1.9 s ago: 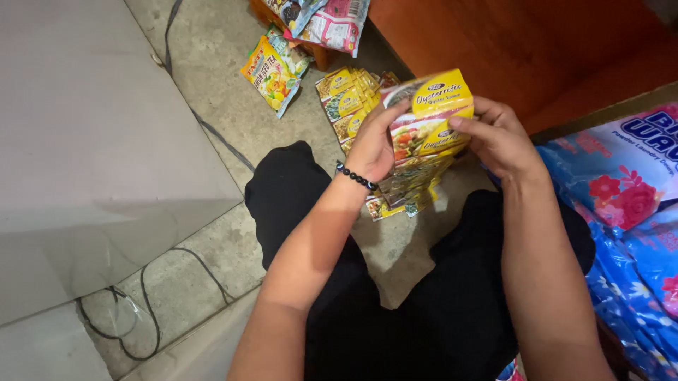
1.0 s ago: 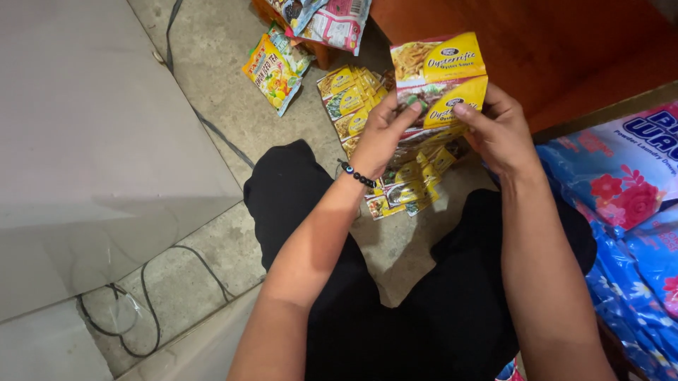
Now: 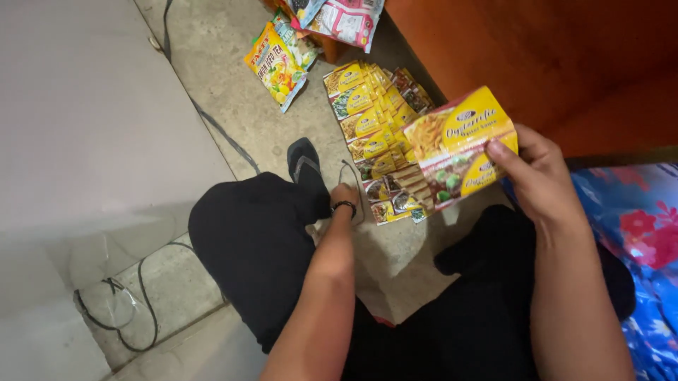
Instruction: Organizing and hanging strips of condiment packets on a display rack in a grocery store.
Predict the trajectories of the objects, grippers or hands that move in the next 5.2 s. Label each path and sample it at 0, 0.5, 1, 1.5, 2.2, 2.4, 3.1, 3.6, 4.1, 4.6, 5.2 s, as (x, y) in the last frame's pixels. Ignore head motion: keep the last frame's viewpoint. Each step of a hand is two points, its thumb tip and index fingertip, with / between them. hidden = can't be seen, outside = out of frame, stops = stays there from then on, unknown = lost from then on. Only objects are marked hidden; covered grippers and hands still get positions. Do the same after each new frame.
yellow oyster sauce sachet strip: (458, 157) (459, 144) (462, 140) (454, 148) (479, 141) (486, 137) (502, 126) (483, 126) (477, 110) (474, 96) (417, 92)
dark string loop: (353, 185) (353, 183) (355, 181) (381, 104) (482, 63) (487, 105) (522, 126) (502, 144) (458, 177) (436, 189) (477, 181)
left hand: (355, 187)/(349, 190) (355, 190)/(345, 181) (345, 168)/(347, 169) (364, 87)/(364, 71) (442, 98)/(460, 76) (446, 123)/(462, 105) (472, 139)/(440, 138) (472, 125)/(474, 129) (454, 95)/(444, 125) (420, 65)/(448, 72) (318, 30)/(336, 23)
right hand: (493, 146)/(484, 138) (492, 141)/(484, 128) (494, 133)/(487, 120) (490, 137)/(478, 129) (518, 137)/(504, 120) (520, 129)/(509, 115) (541, 121)/(530, 114) (503, 131)/(514, 118) (480, 188)/(477, 159) (467, 207)/(459, 189) (505, 190)/(512, 180)

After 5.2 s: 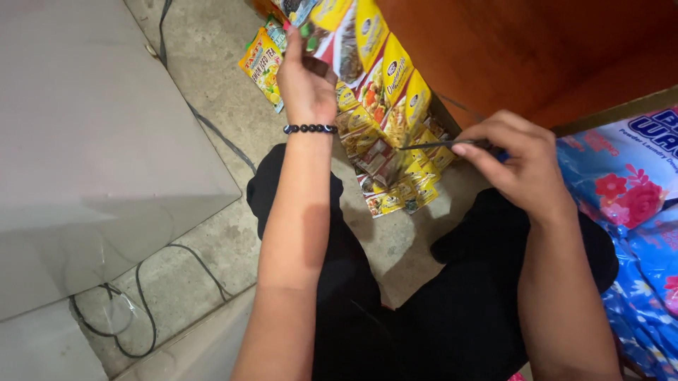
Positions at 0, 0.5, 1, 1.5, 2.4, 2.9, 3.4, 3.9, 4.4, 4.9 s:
yellow oyster sauce sachet strip: (383, 79) (430, 122) (449, 162) (469, 125) (435, 70) (449, 87) (424, 75) (427, 120) (437, 158) (441, 140)
dark string loop: (436, 145) (478, 130) (473, 121) (493, 115) (490, 132) (467, 158) (489, 156) (490, 128) (460, 120) (473, 112)
left hand: (289, 31)/(305, 24) (369, 87)/(376, 89) (427, 141)/(449, 128) (444, 124)/(463, 102) (412, 84)/(412, 64) (413, 96)/(424, 73) (387, 62)/(382, 54) (378, 117)/(395, 98) (397, 148)/(399, 145) (448, 139)/(457, 134)
right hand: (460, 149)/(465, 141) (502, 125)/(511, 128) (494, 115)/(505, 113) (535, 112)/(541, 114) (550, 152)/(552, 160) (494, 112)/(498, 96) (557, 112)/(541, 118) (568, 126)/(556, 117) (499, 127)/(520, 114) (515, 109)/(534, 98)

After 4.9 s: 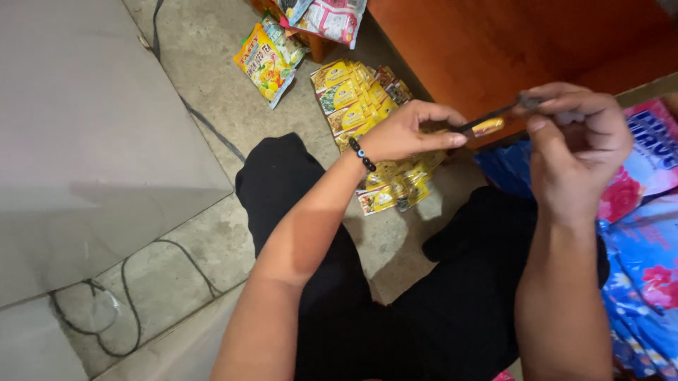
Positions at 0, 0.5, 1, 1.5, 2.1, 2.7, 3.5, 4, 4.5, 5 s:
yellow oyster sauce sachet strip: (456, 143) (443, 163) (461, 164) (523, 160) (523, 158) (522, 152) (489, 129) (492, 132) (490, 134) (532, 156)
dark string loop: (489, 116) (481, 120) (535, 110) (654, 55) (659, 68) (645, 82) outside outside outside (651, 94)
left hand: (461, 143)/(469, 138) (457, 126)/(463, 124) (506, 111)/(508, 106) (627, 56)/(618, 58) (617, 75)/(615, 72) (556, 89)/(557, 89) outside (677, 84)/(677, 57) outside (599, 71)/(604, 14)
right hand: (535, 117)/(556, 106) (501, 125)/(514, 115) (576, 115)/(603, 103) outside (669, 101)/outside (635, 120)/(619, 119) (618, 130)/(615, 139) (622, 125)/(616, 130) (617, 132)/(607, 140) (601, 137)/(606, 130)

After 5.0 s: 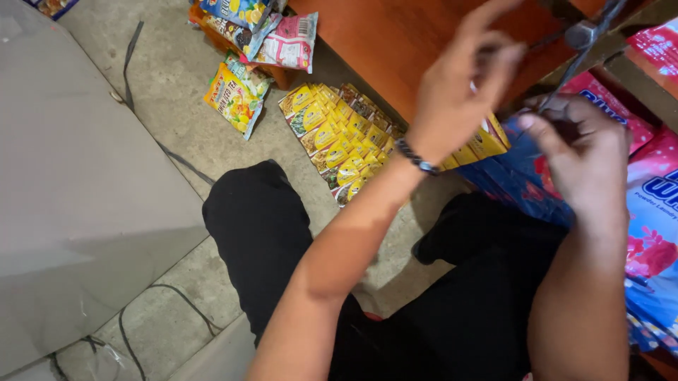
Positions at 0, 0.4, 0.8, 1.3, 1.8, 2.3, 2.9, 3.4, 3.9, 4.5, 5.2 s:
yellow oyster sauce sachet strip: (479, 143) (464, 133) (470, 146) (475, 139) (467, 144) (471, 138) (467, 142) (465, 141) (470, 147) (467, 150) (468, 143)
dark string loop: (570, 66) (557, 78) (570, 83) (570, 83) (562, 86) (562, 88) (561, 90) (560, 94) stops
left hand: (515, 55)/(505, 4) (448, 125)/(445, 86) (448, 130)/(450, 111) (458, 117)/(450, 105) (456, 110)/(454, 103) (452, 109)/(450, 104) (451, 110)/(448, 100) (468, 116)/(468, 99) (479, 133)/(485, 124) (477, 130)/(481, 126) (466, 120)/(460, 100)
right hand: (534, 113)/(539, 106) (488, 162)/(500, 125) (513, 163)/(512, 149) (513, 165)/(503, 147) (513, 169)/(502, 148) (509, 161)/(502, 144) (505, 160)/(502, 137) (493, 139)/(504, 126) (489, 144)/(496, 134) (484, 141)/(491, 136) (481, 150)/(507, 132)

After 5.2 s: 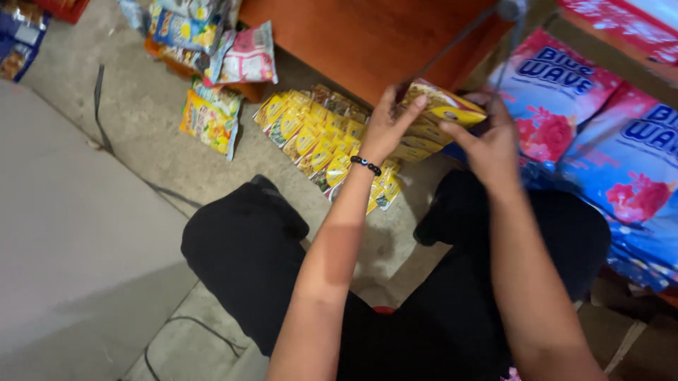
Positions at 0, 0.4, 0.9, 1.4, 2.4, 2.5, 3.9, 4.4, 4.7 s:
yellow oyster sauce sachet strip: (436, 119) (425, 102) stops
yellow oyster sauce sachet strip: (302, 146) (302, 146) (302, 146) (310, 148) (321, 158) (320, 157) (313, 138) (319, 134) (327, 135)
left hand: (422, 99)/(414, 80) (329, 149)/(323, 144) (323, 177)/(319, 173) (328, 186)/(330, 188) (332, 191)/(330, 194) (333, 191)/(334, 191) (304, 149)/(301, 138) (297, 143)/(303, 135) (300, 140)/(302, 132)
right hand: (442, 125)/(465, 100) (460, 205)/(444, 171) (344, 170)/(348, 155) (368, 183)/(366, 173) (360, 180)/(360, 170) (357, 181)/(359, 172) (324, 139)/(323, 137) (328, 127)/(325, 125) (339, 139)/(337, 137)

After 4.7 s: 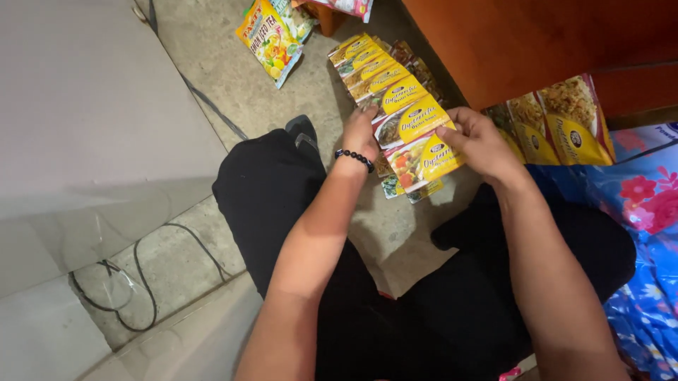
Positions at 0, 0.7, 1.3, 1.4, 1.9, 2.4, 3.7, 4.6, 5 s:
yellow oyster sauce sachet strip: (400, 111) (408, 102) (404, 117) (401, 116) (397, 102) (417, 104) (425, 134) (430, 129) (427, 127)
left hand: (374, 104)/(379, 96) (394, 102)/(392, 88) (382, 109)/(393, 107) (374, 107)/(383, 103) (378, 90)/(372, 75) (413, 100)/(396, 75) (423, 137)/(422, 121) (430, 132)/(438, 121) (406, 110)/(407, 99)
right hand: (438, 128)/(433, 124) (450, 106)/(438, 114) (429, 121)/(429, 119) (427, 122)/(426, 120) (436, 111)/(429, 116) (497, 80)/(449, 89) (452, 106)/(442, 113) (453, 112)/(444, 109) (441, 133)/(432, 119)

